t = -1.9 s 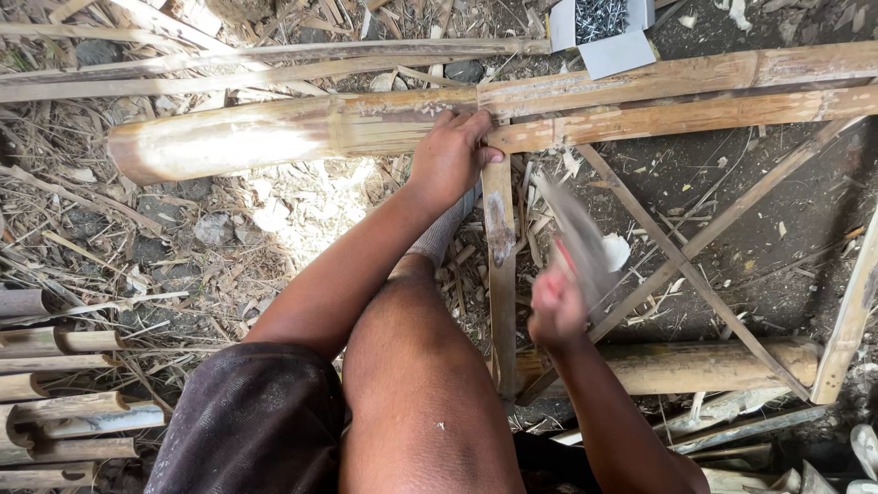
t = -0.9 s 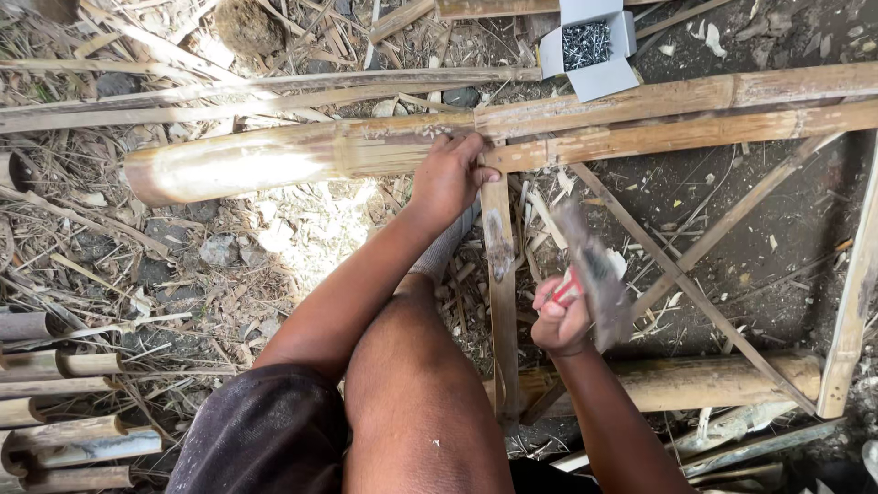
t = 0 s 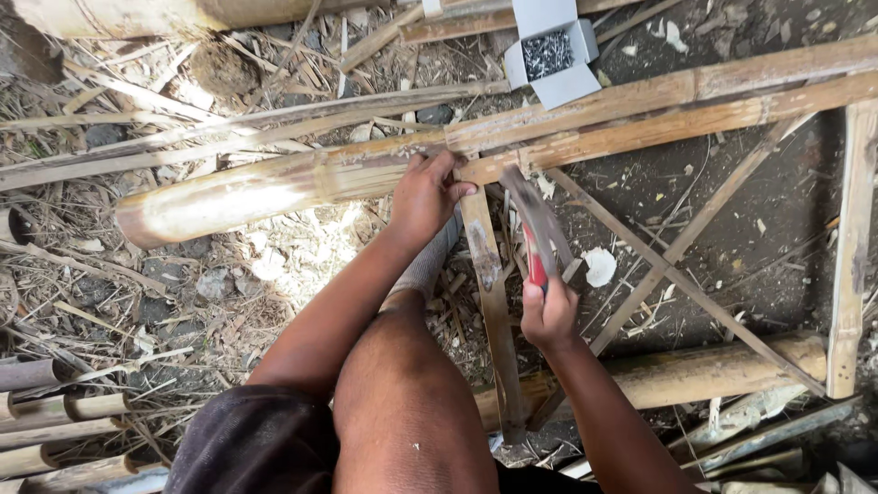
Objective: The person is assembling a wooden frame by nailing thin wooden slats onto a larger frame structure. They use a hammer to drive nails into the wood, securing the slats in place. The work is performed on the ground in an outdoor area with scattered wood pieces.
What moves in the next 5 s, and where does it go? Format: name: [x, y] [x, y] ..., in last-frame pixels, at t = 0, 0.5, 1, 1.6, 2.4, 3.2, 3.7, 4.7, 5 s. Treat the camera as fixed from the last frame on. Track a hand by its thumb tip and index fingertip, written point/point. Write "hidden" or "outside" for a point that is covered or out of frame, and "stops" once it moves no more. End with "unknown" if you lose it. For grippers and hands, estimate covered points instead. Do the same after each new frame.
red-handled claw hammer: [535, 254] [554, 278] [544, 251] [624, 248] stops
bamboo slat with yellow patch: hidden hidden outside outside [685, 178] [685, 189] [737, 211] [705, 293] [705, 293]
pale yellow bamboo slat: hidden hidden hidden hidden hidden hidden outside [821, 141] [838, 212]
left hand: [477, 191]/[462, 164] [474, 167]/[464, 156] [442, 26]/[446, 2] outside/[509, 23] [556, 204]/[523, 214] [560, 62]/[559, 56] [591, 8]/outside [767, 105]/[742, 176] [705, 158]/[695, 161]
right hand: [530, 277]/[527, 269] [547, 304]/[558, 307] [530, 287]/[546, 288] [586, 226]/[586, 221] [680, 185]/[683, 172] [678, 192]/[679, 180] [731, 215]/[734, 206] [755, 229]/[803, 208] [814, 238]/[833, 231]

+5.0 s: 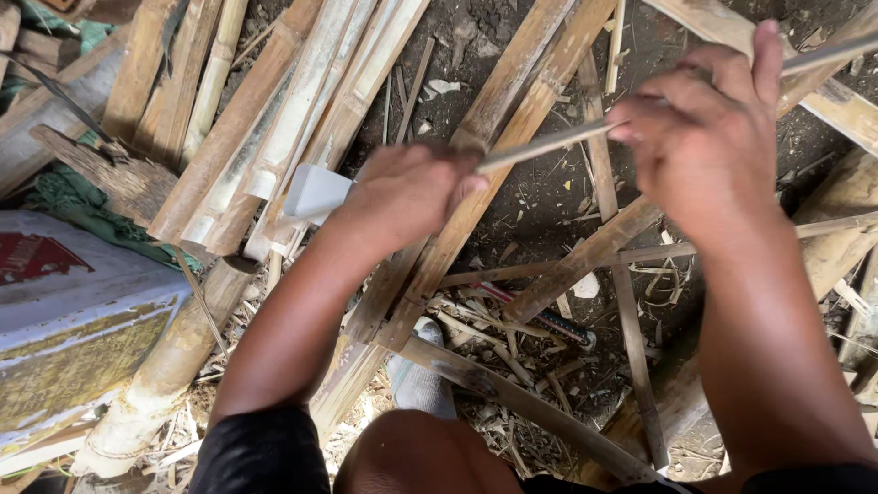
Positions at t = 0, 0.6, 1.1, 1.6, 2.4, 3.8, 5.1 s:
red-handled claw hammer: [521, 305] [521, 305] [521, 305] [521, 305] [682, 401] outside outside
pale yellow bamboo slat: [549, 143] [551, 159] [530, 150] [514, 182] outside [606, 5] [606, 17]
left hand: [462, 168]/[473, 162] [371, 189]/[377, 182] [374, 170]/[364, 164] [379, 158]/[381, 148] outside [617, 6]/outside [612, 40]/[579, 10]
right hand: [628, 115]/[628, 102] [532, 201]/[538, 198] [508, 207]/[508, 205] [571, 314]/[576, 289] [692, 447]/[704, 440] [668, 152]/[651, 189] [646, 124]/[624, 155]

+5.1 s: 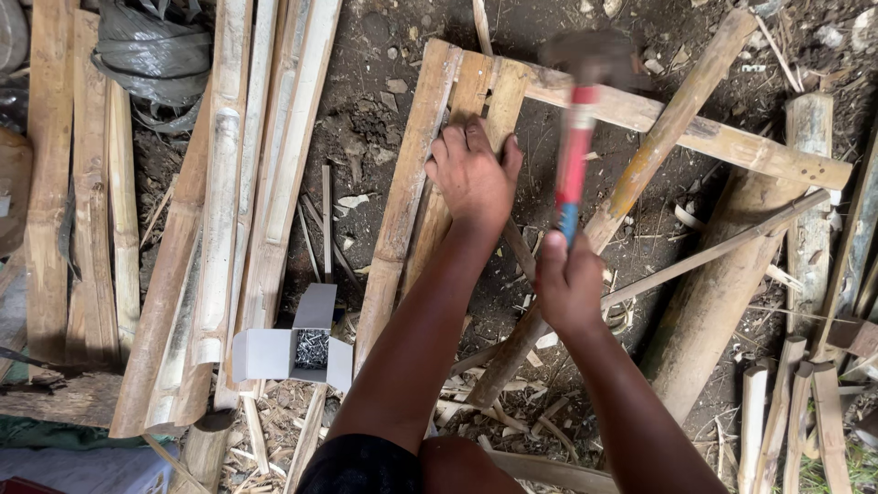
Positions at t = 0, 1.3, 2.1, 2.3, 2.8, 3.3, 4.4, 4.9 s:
red-handled claw hammer: [575, 151] [706, 213] [477, 204] [511, 252] [448, 286] [546, 313] outside outside
pale yellow bamboo slat: [499, 123] [501, 111] [476, 94] [451, 200] [429, 199] stops
left hand: [511, 143]/[473, 122] [510, 135]/[472, 115] [501, 132]/[467, 116] [492, 142]/[466, 122] [304, 312]/[304, 304] [298, 290]/[297, 280] [337, 397]/[335, 400] [381, 405]/[377, 406]
right hand: [557, 240]/[549, 257] [594, 229]/[577, 232] [553, 209]/[549, 220] [580, 206]/[569, 227] [516, 213]/[541, 208] [611, 232]/[616, 226] [469, 415]/[479, 410] [473, 433]/[482, 429]

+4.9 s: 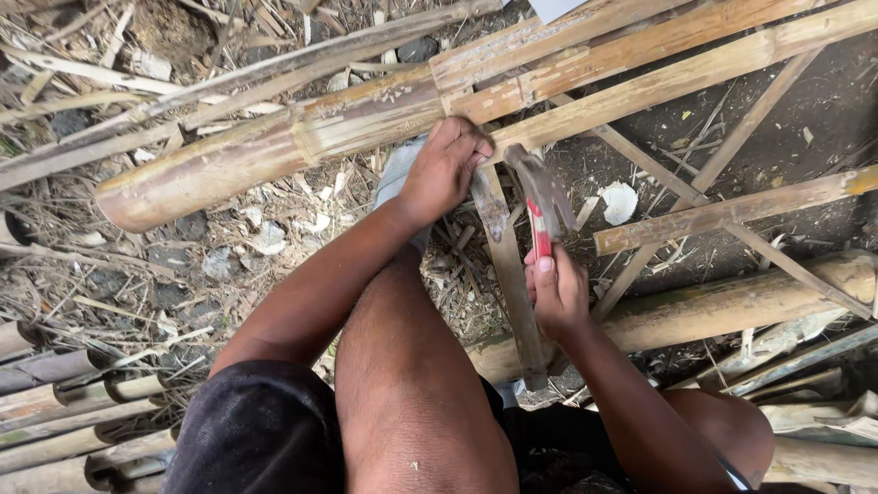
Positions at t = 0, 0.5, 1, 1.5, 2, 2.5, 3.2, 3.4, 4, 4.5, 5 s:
red-handled claw hammer: [540, 231] [543, 255] [552, 231] [537, 235] [535, 236] [550, 245] [533, 222] [571, 304] [613, 264] [602, 349] [541, 285]
left hand: [482, 154]/[485, 149] [477, 154]/[482, 146] [479, 171]/[470, 129] [473, 165]/[465, 129] [476, 165]/[466, 127] [471, 165]/[473, 135] [470, 166]/[470, 136] [469, 167]/[470, 140] [476, 171]/[472, 142] [482, 167]/[468, 130] [485, 171]/[453, 110]
right hand: [543, 256]/[529, 263] [528, 258]/[517, 258] [556, 256]/[542, 270] [542, 257]/[531, 271] [541, 259]/[530, 272] [547, 268]/[530, 254] [540, 249]/[532, 250] [530, 245]/[526, 249] [570, 276]/[558, 269] [568, 304]/[560, 290] [537, 273]/[532, 261]

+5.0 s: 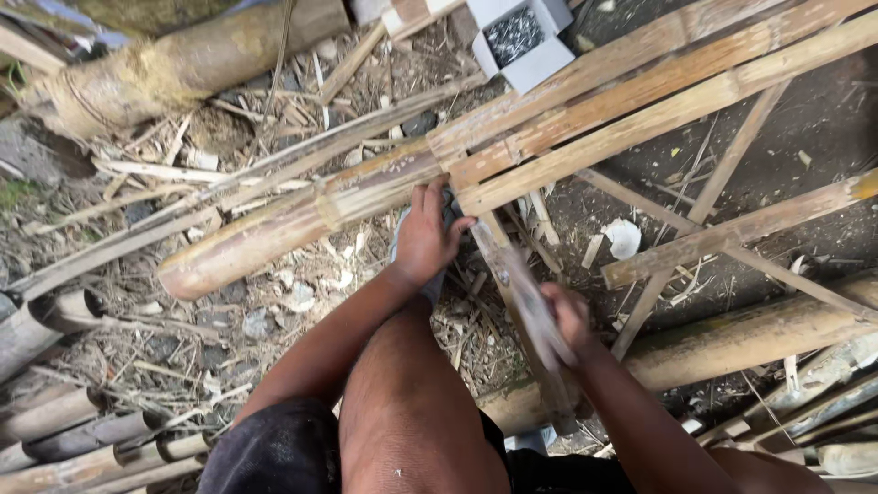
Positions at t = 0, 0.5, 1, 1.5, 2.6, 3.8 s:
red-handled claw hammer: [546, 318] [543, 277] [526, 256] [529, 263] [529, 263] [547, 343]
brown bamboo slat: hidden hidden outside [759, 25] [648, 177] [677, 155]
left hand: [476, 219]/[442, 171] outside outside outside [516, 59]/[510, 59] [825, 86]/[831, 87]
right hand: [540, 308]/[536, 297] [542, 293]/[545, 298] [527, 282]/[541, 281] [736, 154]/[807, 119] [635, 181]/[626, 182] [536, 360]/[546, 364]

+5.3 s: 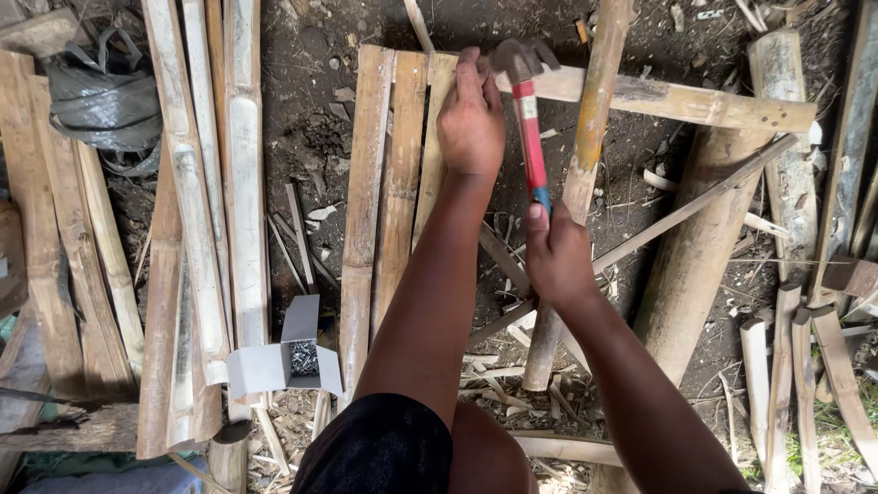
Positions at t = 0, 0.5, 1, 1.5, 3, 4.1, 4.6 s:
red-handled claw hammer: [530, 137] [579, 154] [570, 208] [546, 131] [536, 122] [538, 125] [593, 152]
brown bamboo slat: [479, 89] [464, 244] [487, 105] [487, 96] [481, 89] [471, 85] [475, 223]
left hand: [489, 73]/[471, 53] [484, 81]/[468, 54] [500, 124]/[462, 109] [499, 120]/[464, 105] [492, 116]/[457, 101] [487, 115]/[453, 102] [311, 259]/[307, 247]
right hand: [539, 217]/[541, 229] [567, 225]/[554, 249] [564, 267]/[550, 288] [547, 217]/[551, 223] [538, 201]/[539, 225] [553, 190]/[554, 200] [538, 205]/[570, 207]

